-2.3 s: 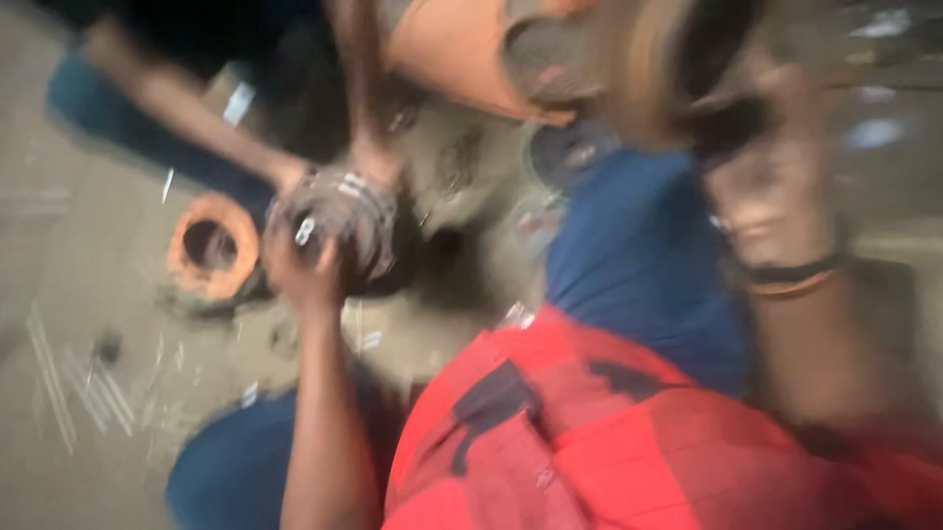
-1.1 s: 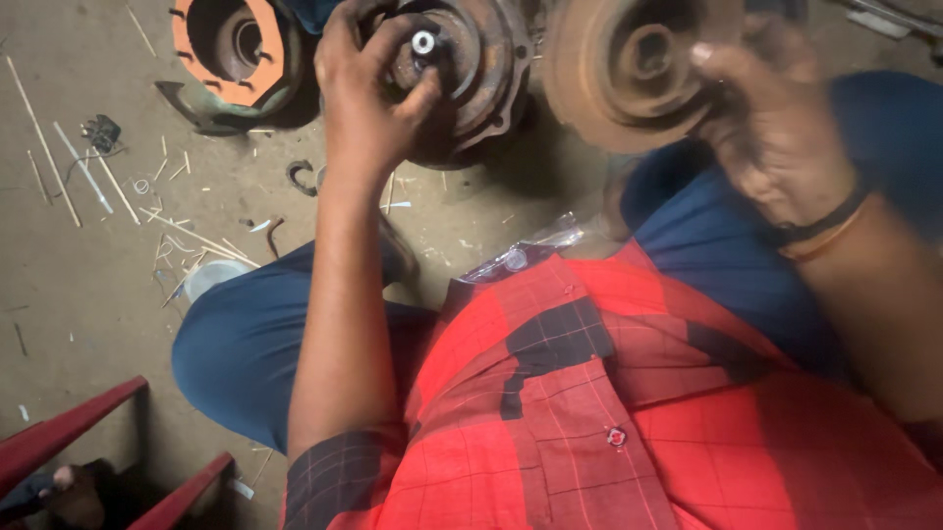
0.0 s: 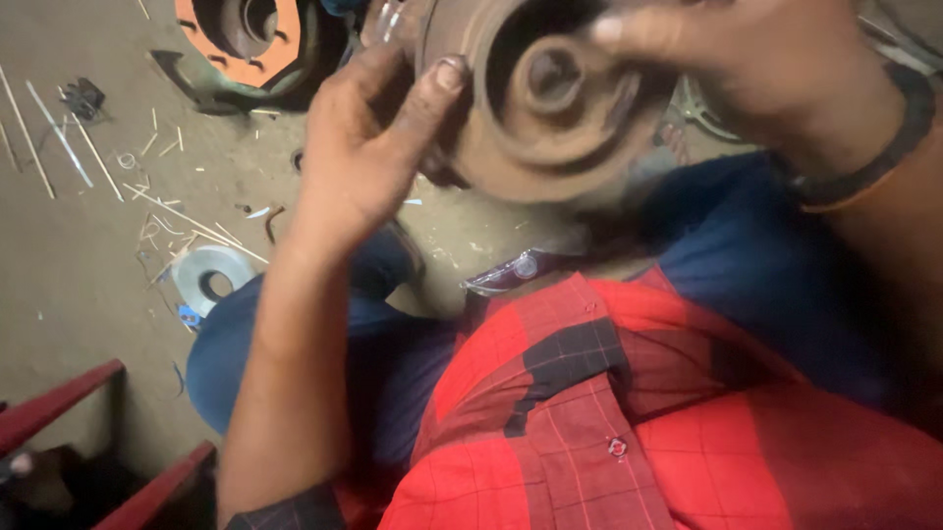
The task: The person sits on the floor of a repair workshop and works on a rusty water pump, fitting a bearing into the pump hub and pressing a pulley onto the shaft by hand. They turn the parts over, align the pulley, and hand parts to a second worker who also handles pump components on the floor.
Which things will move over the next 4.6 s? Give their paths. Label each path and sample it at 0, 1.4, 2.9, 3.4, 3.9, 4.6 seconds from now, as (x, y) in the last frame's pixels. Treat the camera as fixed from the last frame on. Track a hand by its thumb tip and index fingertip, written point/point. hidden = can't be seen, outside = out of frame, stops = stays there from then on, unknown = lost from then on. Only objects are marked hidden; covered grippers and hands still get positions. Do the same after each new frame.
rusty round pulley (impeller): (548, 85) (480, 64) (433, 38) (428, 35) (428, 34) outside
left hand: (455, 59)/(441, 67) (356, 82)/(376, 107) (317, 10)/(342, 45) outside/(390, 35) outside/(386, 40) outside/(376, 33)
right hand: (606, 34)/(602, 10) (553, 54)/(548, 0) outside outside outside outside

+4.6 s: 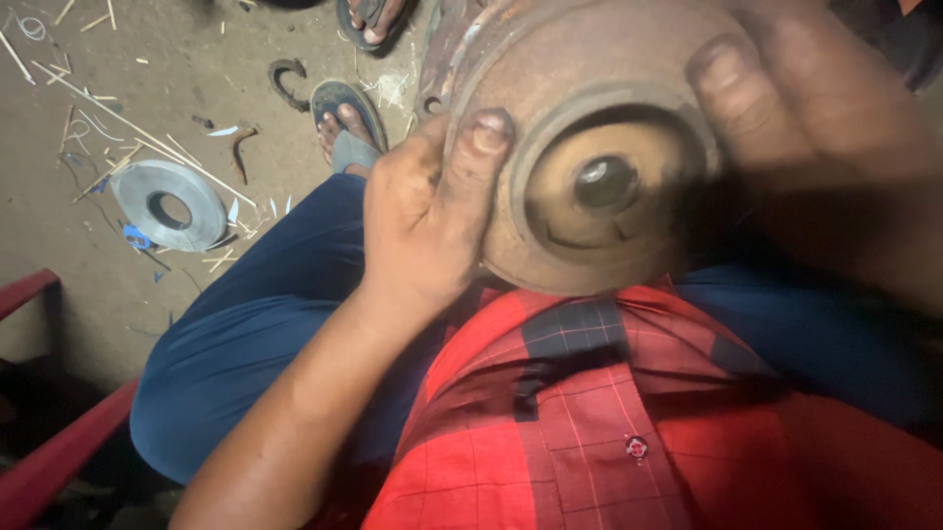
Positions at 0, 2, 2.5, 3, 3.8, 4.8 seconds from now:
rusty round pulley (impeller): (604, 159) hidden hidden (521, 106) (502, 109) (482, 135)

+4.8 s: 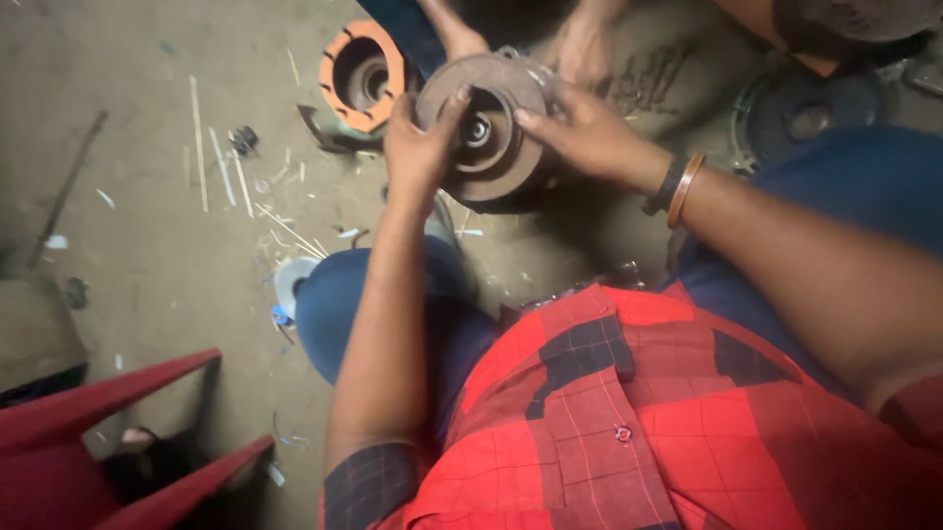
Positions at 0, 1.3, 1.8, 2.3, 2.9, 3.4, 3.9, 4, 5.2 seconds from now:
rusty round pulley (impeller): (483, 128) hidden hidden hidden (862, 51) (837, 62) (807, 65) (794, 67) (645, 109)
left hand: (464, 93)/(432, 99) (462, 71)/(469, 76) (516, 112)/(520, 75) (561, 73)/(547, 56) (718, 92)/(712, 52) (705, 103)/(714, 58) (694, 118)/(729, 54) (684, 124)/(720, 60) (596, 110)/(621, 83)

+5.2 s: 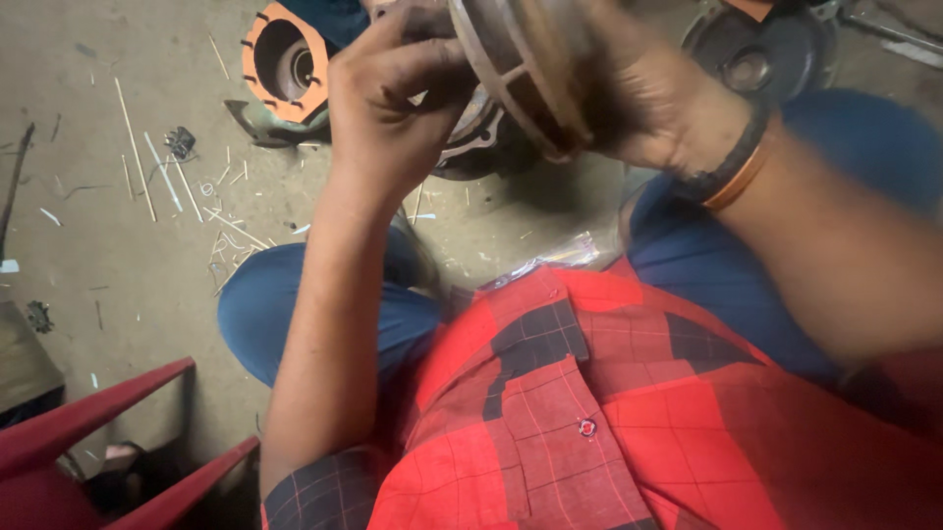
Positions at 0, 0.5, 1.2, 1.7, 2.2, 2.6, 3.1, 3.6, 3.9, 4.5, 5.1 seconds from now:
rusty round pulley (impeller): (528, 66) (541, 69) (495, 91) (496, 111) (485, 114) (440, 105) (424, 102) (407, 88) (427, 119) (448, 127) (468, 140)
left hand: (475, 73)/(488, 37) (474, 75)/(488, 33) (415, 93)/(454, 108) (444, 126)/(448, 108) (406, 120)/(421, 116) (352, 101)/(376, 111) (340, 97)/(364, 108) (300, 87)/(334, 83) (261, 130)/(327, 118) (281, 130)/(349, 122) (307, 132)/(375, 127)
right hand: outside/(504, 45) outside/(523, 47) (512, 82)/(532, 11) (511, 105)/(533, 36) (544, 96)/(541, 56) (485, 76)/(485, 31) (471, 74)/(470, 43) (499, 60)/outside (512, 83)/(496, 35) (483, 101)/(458, 61) (500, 114)/(472, 76)

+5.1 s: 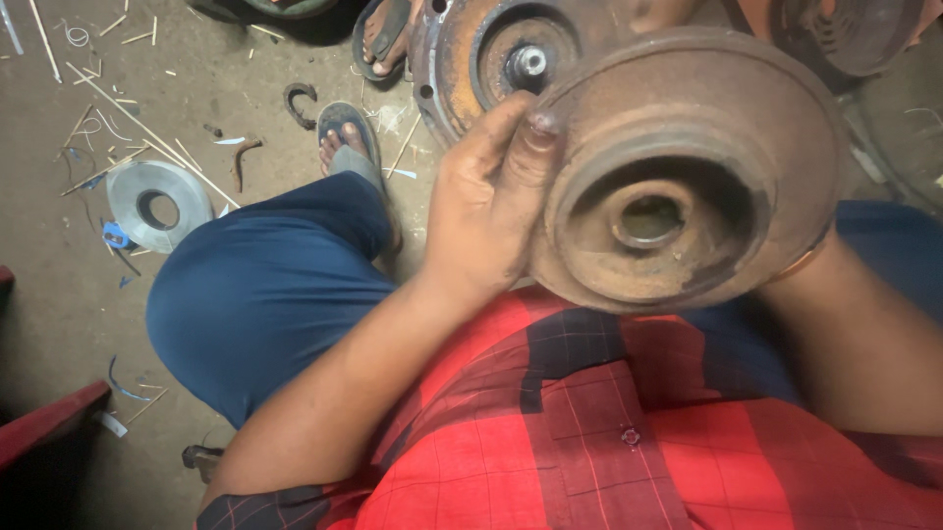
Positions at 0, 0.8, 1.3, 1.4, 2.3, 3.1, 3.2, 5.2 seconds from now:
rusty round pulley (impeller): (670, 184) (669, 193) (539, 211) (488, 199) (566, 106) (386, 80) (399, 77) (456, 105)
small metal shaft key: hidden hidden hidden (344, 155) hidden (630, 118) (609, 122) hidden
left hand: (547, 132)/(565, 130) (548, 134)/(557, 105) (455, 160)/(469, 168) (414, 150)/(431, 149) (486, 50)/(480, 66) (283, 59)/(316, 11) (320, 66)/(338, 18) (375, 72)/(394, 33)
right hand: (683, 158)/(652, 100) (671, 165)/(633, 111) (618, 171)/(570, 149) (607, 158)/(571, 151) (692, 65)/(647, 92) (658, 120)/(649, 88) (634, 116)/(632, 89) unknown

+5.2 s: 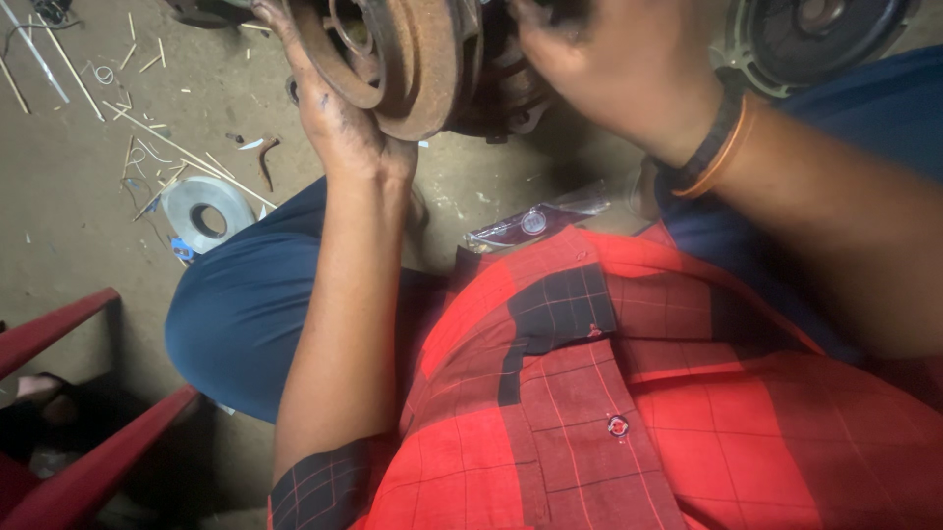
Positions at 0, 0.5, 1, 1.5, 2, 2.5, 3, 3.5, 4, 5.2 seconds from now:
rusty round pulley (impeller): (383, 47) (389, 45) (381, 44) (377, 44) (376, 65) (361, 56) (379, 63) (374, 40) stops
left hand: (265, 31)/outside (267, 25)/outside (269, 25)/outside (267, 25)/outside (275, 40)/outside (270, 42)/(271, 4) (287, 48)/(273, 13) (269, 38)/outside (267, 43)/outside (262, 36)/outside

